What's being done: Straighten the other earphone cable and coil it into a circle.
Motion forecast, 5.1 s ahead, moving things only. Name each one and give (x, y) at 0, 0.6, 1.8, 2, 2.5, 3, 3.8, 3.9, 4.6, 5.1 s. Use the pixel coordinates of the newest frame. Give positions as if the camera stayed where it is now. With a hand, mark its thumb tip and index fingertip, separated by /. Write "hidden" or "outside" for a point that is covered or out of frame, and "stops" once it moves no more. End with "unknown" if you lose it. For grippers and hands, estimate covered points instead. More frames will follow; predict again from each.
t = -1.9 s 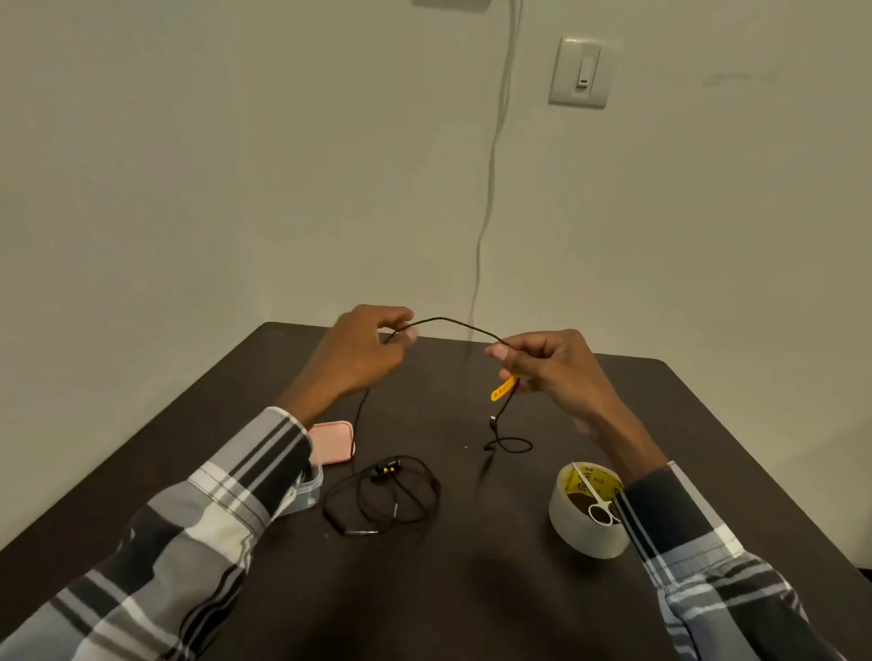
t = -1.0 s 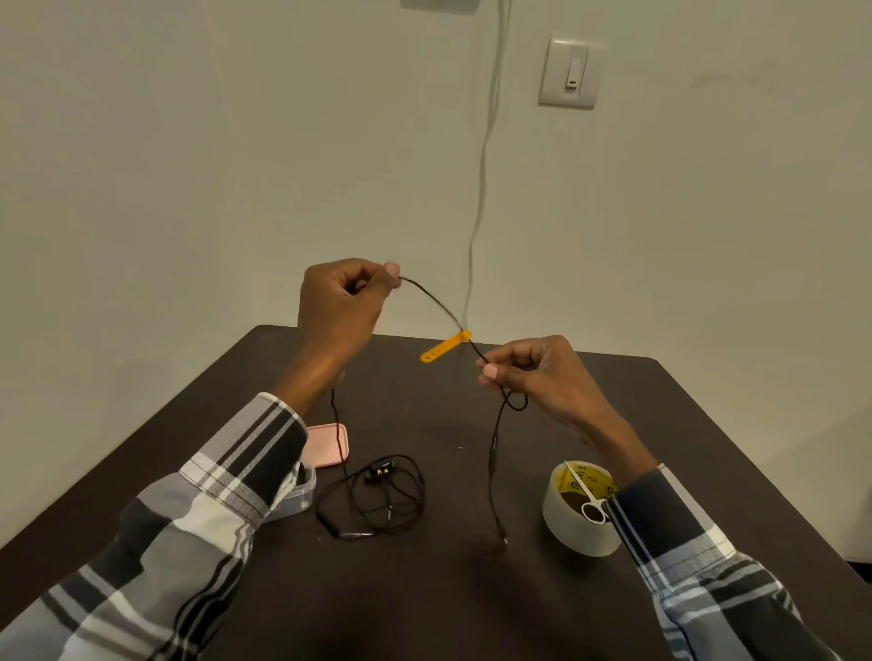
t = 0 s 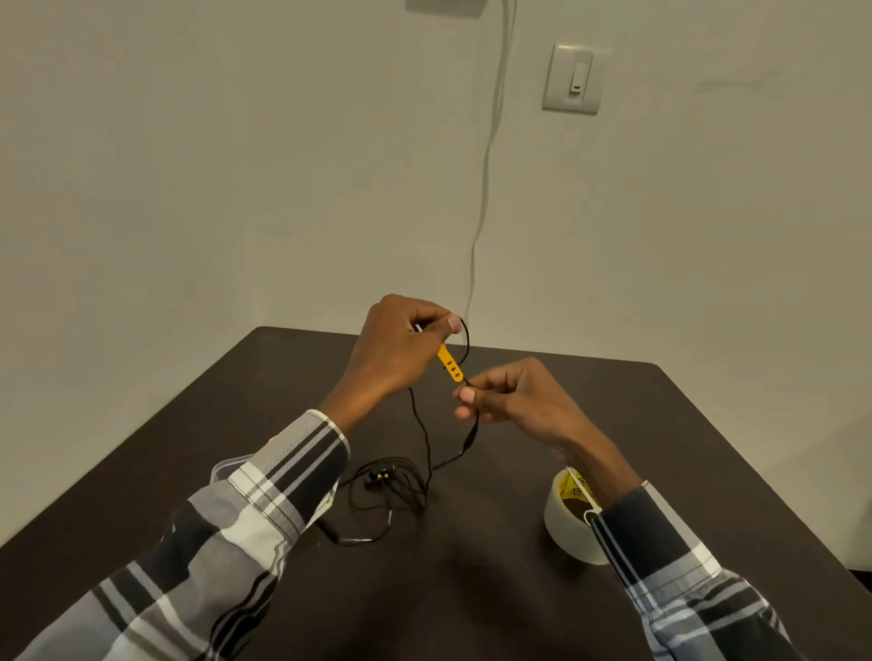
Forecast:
black wired earphones with yellow tie: (426, 443) (403, 440) (425, 481) (435, 481) (434, 474) (438, 469) (429, 486) (437, 486) (452, 477) (430, 477)
left hand: (456, 315)/(462, 329) (431, 312)/(425, 353) (459, 357)/(465, 381) (448, 355)/(453, 363) (460, 359)/(463, 364) (459, 360)/(464, 386) (421, 272)/(437, 286) (425, 289)/(438, 304) (454, 401)/(468, 420) (429, 319)/(451, 329)
right hand: (462, 392)/(456, 397) (486, 364)/(500, 372) (482, 366)/(479, 357) (487, 364)/(480, 352) (507, 348)/(485, 344) (523, 335)/(507, 327) (450, 394)/(436, 403) (457, 397)/(444, 407) (477, 338)/(469, 348) (431, 405)/(419, 412)

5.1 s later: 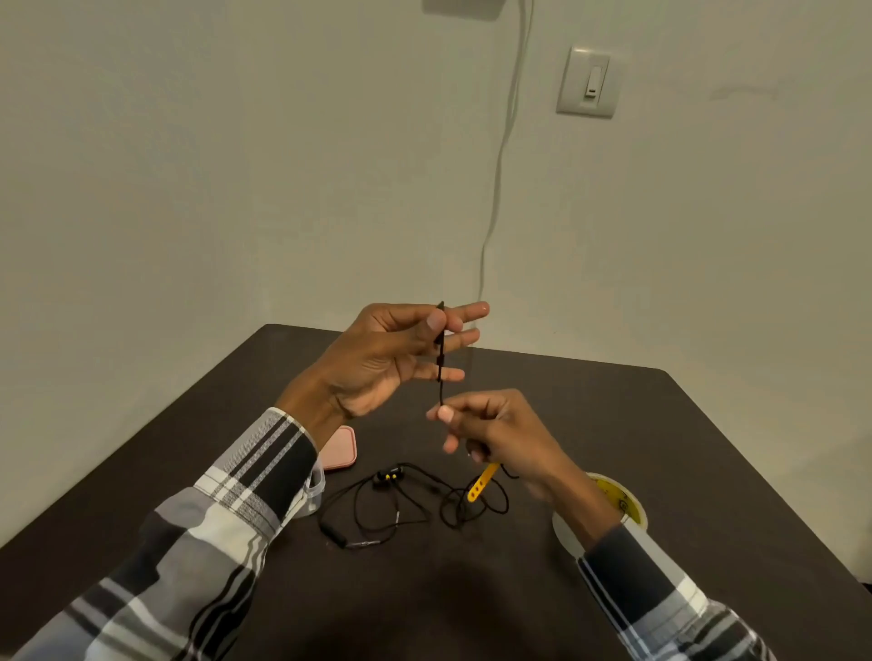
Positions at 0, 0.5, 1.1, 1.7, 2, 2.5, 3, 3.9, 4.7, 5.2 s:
black wired earphones with yellow tie: (443, 480) (451, 462) (458, 441) (454, 431) (482, 422) (498, 420) (487, 412) (442, 432) (472, 375) (472, 379)
left hand: (446, 321)/(467, 331) (475, 372)/(466, 389) (434, 337)/(446, 343) (443, 323)/(455, 331) (429, 319)/(440, 331) (433, 314)/(447, 328) (435, 330)/(450, 345) (436, 353)/(437, 371) (407, 346)/(405, 360) (418, 416)/(428, 424)
right hand: (443, 407)/(431, 414) (473, 388)/(467, 399) (465, 412)/(469, 380) (458, 370)/(454, 367) (483, 355)/(483, 363) (479, 366)/(465, 378) (512, 332)/(489, 343) (459, 402)/(444, 411) (499, 387)/(495, 376) (521, 346)/(516, 341)

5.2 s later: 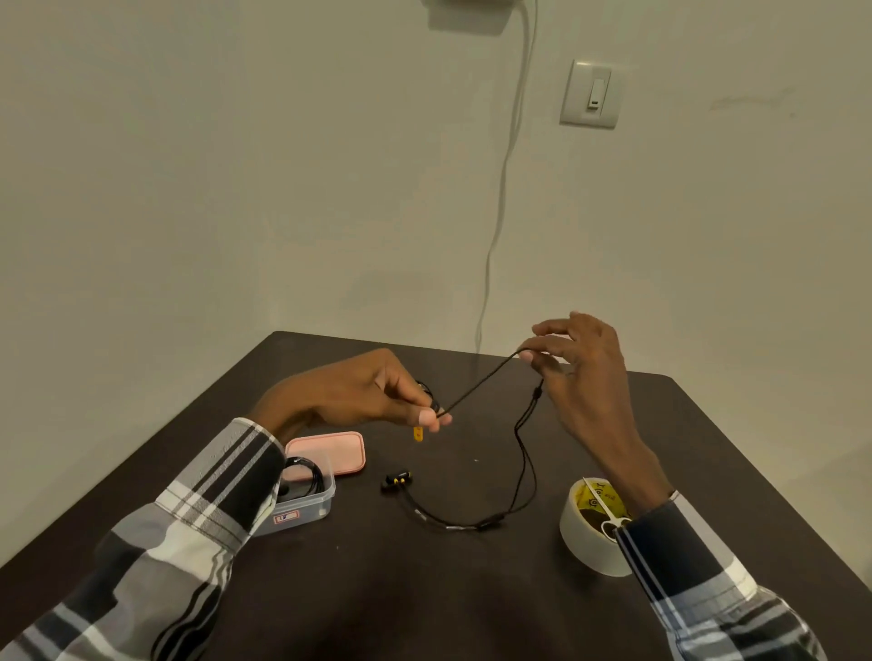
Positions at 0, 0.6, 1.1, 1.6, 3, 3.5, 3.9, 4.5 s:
black wired earphones with yellow tie: (480, 384) (469, 366) (453, 342) (431, 354) (464, 410) (422, 353) (428, 378) (451, 374)
left hand: (427, 421)/(437, 429) (416, 293)/(433, 308) (366, 254)/(386, 256) (354, 264)/(370, 264) (436, 438)/(447, 448) (414, 312)/(436, 321) (430, 337)/(443, 335) (455, 383)/(442, 401)
right hand: (527, 352)/(523, 348) (478, 382)/(465, 391) (491, 388)/(489, 396) (482, 404)/(483, 420) (526, 324)/(517, 334) (446, 388)/(429, 402) (458, 402)/(453, 410) (480, 375)/(479, 384)

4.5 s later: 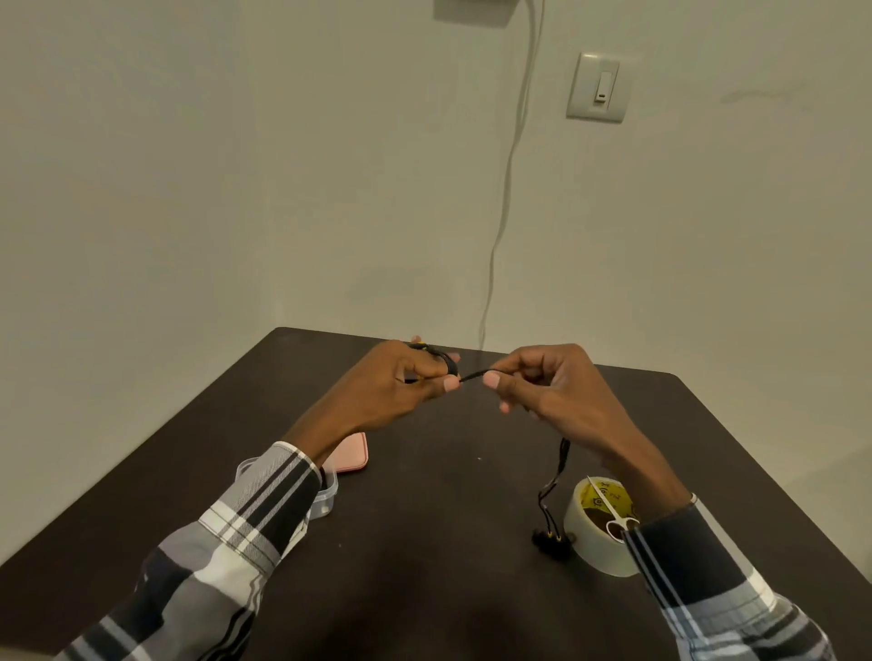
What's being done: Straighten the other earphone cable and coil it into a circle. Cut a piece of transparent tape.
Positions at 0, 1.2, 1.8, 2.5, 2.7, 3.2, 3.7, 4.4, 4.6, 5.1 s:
black wired earphones with yellow tie: (456, 372) (423, 342) (453, 381) (453, 433) (465, 441) (496, 466) (484, 471) (477, 480) (483, 487) (484, 493)
roll of transparent tape: (604, 526) (604, 526) (604, 526) (604, 526) (604, 526) (604, 526) (604, 526) (604, 526) (604, 526) (638, 521)
small metal scissors: (613, 514) (613, 514) (613, 514) (613, 514) (613, 514) (613, 514) (610, 500) (589, 480) (585, 477) (601, 454)
left hand: (460, 381)/(447, 399) (436, 301)/(450, 303) (467, 391)/(468, 410) (464, 410)/(481, 429) (477, 409)/(491, 431) (501, 425)/(512, 445) (490, 428)/(503, 444) (487, 425)/(495, 435) (492, 430)/(506, 456) (497, 429)/(508, 455)
right hand: (486, 373)/(484, 382) (438, 424)/(423, 421) (487, 395)/(467, 387) (480, 400)/(467, 394) (506, 404)/(496, 387) (622, 496)/(624, 496) (619, 511)/(609, 497) (580, 484)/(572, 471) (579, 480)/(573, 466) (596, 466)/(598, 460)

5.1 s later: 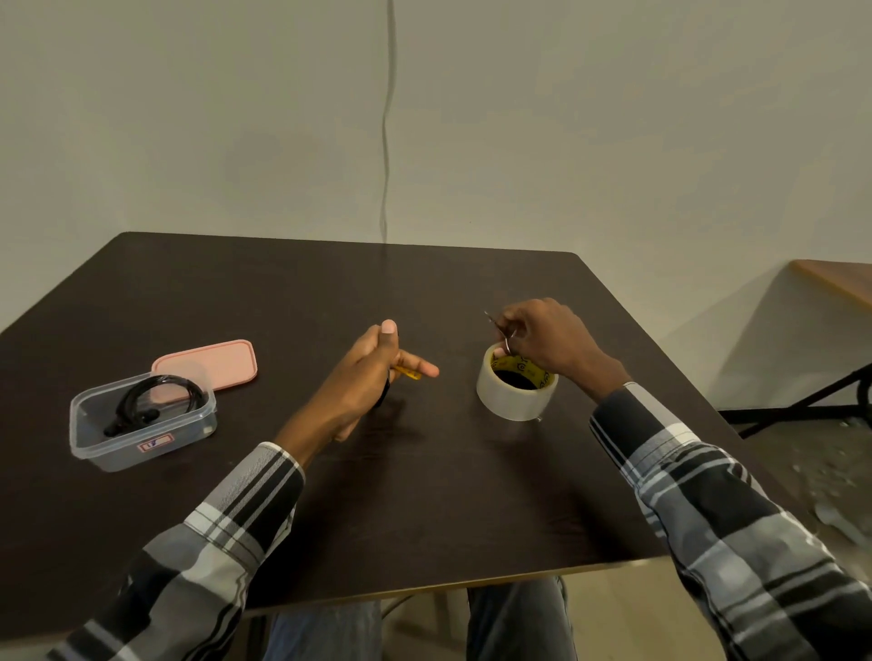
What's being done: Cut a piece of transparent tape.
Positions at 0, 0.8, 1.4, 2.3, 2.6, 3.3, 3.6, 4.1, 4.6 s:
black wired earphones with yellow tie: (386, 386) (387, 382) (375, 332) (368, 311) (375, 298) (431, 271) (437, 252) (448, 251) (452, 258)
roll of transparent tape: (516, 383) (485, 358) (466, 359) (456, 371) (455, 370) (458, 388) (458, 397) (453, 395) (451, 396)
small metal scissors: (501, 331) (496, 303) (481, 364) (472, 337) (483, 330) (482, 329) (485, 333) (500, 346) (506, 343)
left hand: (394, 318)/(409, 345) (390, 317)/(399, 352) (417, 344)/(389, 343) (412, 347)/(383, 326) (409, 337)/(386, 318) (429, 305)/(426, 272) (435, 296)/(433, 259) (450, 300)/(438, 261) (448, 297)/(436, 265)
right hand: (500, 345)/(502, 339) (489, 323)/(497, 316) (467, 380)/(473, 364) (464, 366)/(466, 353) (464, 357)/(468, 350) (458, 355)/(465, 350) (459, 354)/(467, 355) (484, 378)/(497, 357) (506, 380)/(519, 349)

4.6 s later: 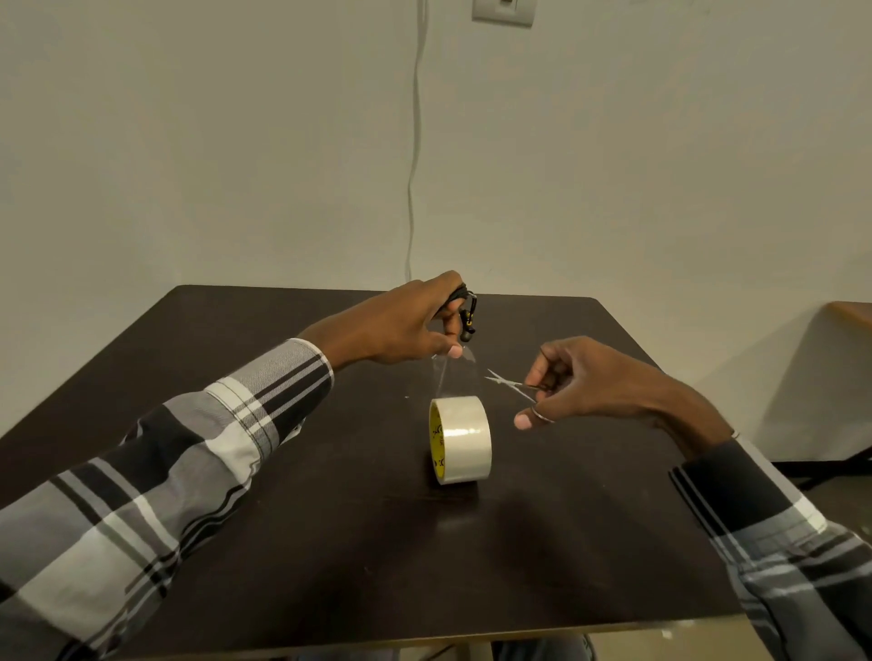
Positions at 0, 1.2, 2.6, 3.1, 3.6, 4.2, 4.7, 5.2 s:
black wired earphones with yellow tie: (466, 309) (466, 314) (455, 310) (458, 311) (449, 308) (411, 311) (418, 360) (406, 364)
roll of transparent tape: (461, 439) (453, 434) (452, 432) (449, 434) (445, 432) (440, 431) (450, 424) (464, 424)
small metal scissors: (516, 388) (502, 378) (492, 381) (488, 374) (481, 375) (479, 393) (473, 386) (491, 387)
piece of transparent tape: hidden hidden hidden hidden hidden (441, 318) (429, 332) (415, 347)
left hand: (463, 344)/(451, 316) (461, 347)/(448, 317) (461, 350)/(442, 317) (460, 355)/(445, 320) (456, 352)/(439, 318) (438, 356)/(419, 318) (465, 429)/(426, 369) (470, 411)/(426, 365)
right hand: (519, 425)/(533, 394) (509, 409)/(518, 380) (505, 414)/(507, 381) (495, 408)/(500, 371) (490, 405)/(497, 378) (485, 423)/(484, 394) (470, 418)/(478, 390) (479, 415)/(493, 397)

